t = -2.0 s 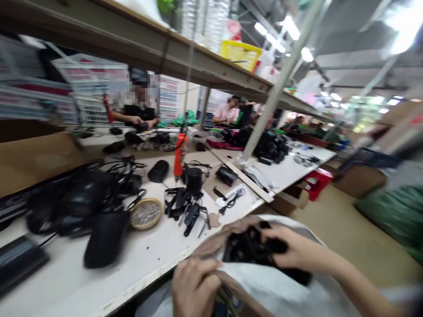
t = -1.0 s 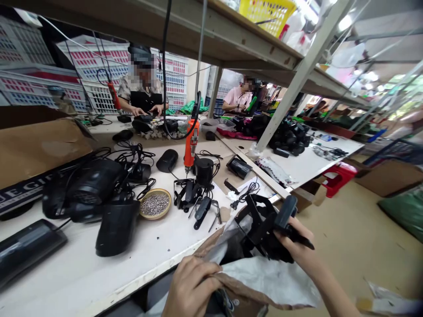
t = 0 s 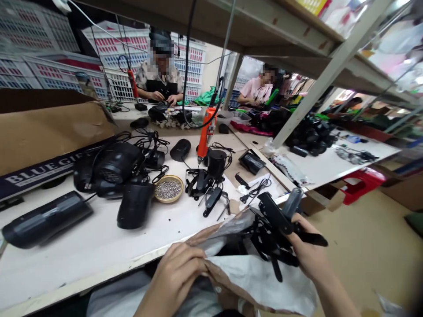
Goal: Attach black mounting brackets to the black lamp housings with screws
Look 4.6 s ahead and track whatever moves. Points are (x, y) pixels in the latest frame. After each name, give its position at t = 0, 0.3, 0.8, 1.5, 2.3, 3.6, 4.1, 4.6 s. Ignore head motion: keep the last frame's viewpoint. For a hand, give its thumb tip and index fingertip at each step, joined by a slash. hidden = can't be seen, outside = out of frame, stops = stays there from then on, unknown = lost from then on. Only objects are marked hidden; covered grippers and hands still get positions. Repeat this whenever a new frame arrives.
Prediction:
white and brown woven sack: (245, 277) (240, 281) (232, 283) (225, 281) (238, 296) (233, 281) (234, 285) (237, 283)
bunch of black mounting brackets: (278, 231) (270, 248) (254, 244) (250, 260) (230, 266) (273, 241) (290, 245) (295, 236)
left hand: (201, 265)/(208, 272) (200, 262)/(205, 265) (200, 254)/(202, 256) (210, 228)/(205, 241) (219, 222)/(220, 223) (215, 222)/(215, 225) stops
right hand: (285, 226)/(291, 232) (275, 250)/(277, 252) (258, 248)/(262, 250) (256, 267)/(256, 264) (239, 282)/(241, 279) (279, 235)/(282, 239) (297, 233)/(296, 237) (302, 222)/(299, 229)

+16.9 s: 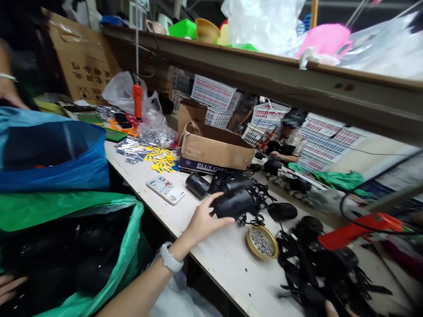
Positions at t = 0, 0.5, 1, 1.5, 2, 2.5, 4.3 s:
black lamp housing with cord: (233, 204) (222, 183) (226, 129) (246, 99) (226, 86) (160, 100) (103, 180)
black U-shaped mounting bracket: hidden hidden (247, 226) (230, 225) (229, 225) (230, 224) (218, 242)
left hand: (234, 220)/(223, 194) (215, 184)/(217, 186) (224, 134)/(216, 136) (239, 106)/(233, 110) (218, 90)/(210, 91) (148, 98)/(152, 94) (55, 181)/(90, 166)

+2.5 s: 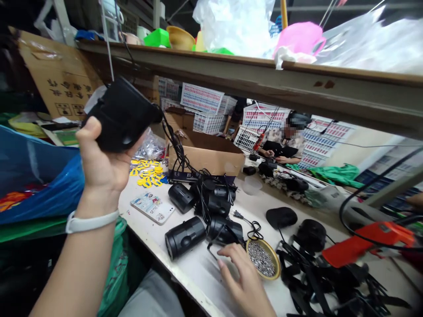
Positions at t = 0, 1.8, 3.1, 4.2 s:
black lamp housing with cord: (120, 116) (49, 221) (224, 273) (219, 266)
black U-shaped mounting bracket: (221, 245) (209, 269) outside (234, 264)
left hand: (95, 118)/(113, 110) outside/(30, 206) (216, 294)/(228, 280) (215, 285)/(215, 252)
right hand: (223, 258)/(220, 257) (233, 168)/(227, 170) outside (228, 262)/(226, 250)

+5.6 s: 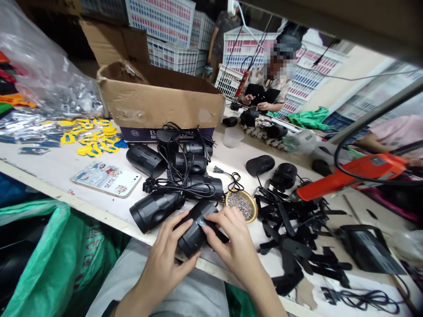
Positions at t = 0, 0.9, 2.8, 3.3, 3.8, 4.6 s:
orange electric screwdriver: (350, 176) (350, 176) (345, 174) hidden hidden (280, 157)
small silver screw: hidden hidden (174, 252) (180, 265) (176, 262) hidden
left hand: (194, 246)/(193, 223) (196, 249)/(189, 227) (166, 252)/(177, 251) (177, 263)/(184, 264) (178, 261)/(176, 264) (202, 265)/(185, 218)
right hand: (206, 226)/(205, 221) (233, 204)/(233, 203) (338, 181)/(317, 175) (295, 276)/(258, 231) (258, 278)/(235, 240) (257, 160)/(240, 153)

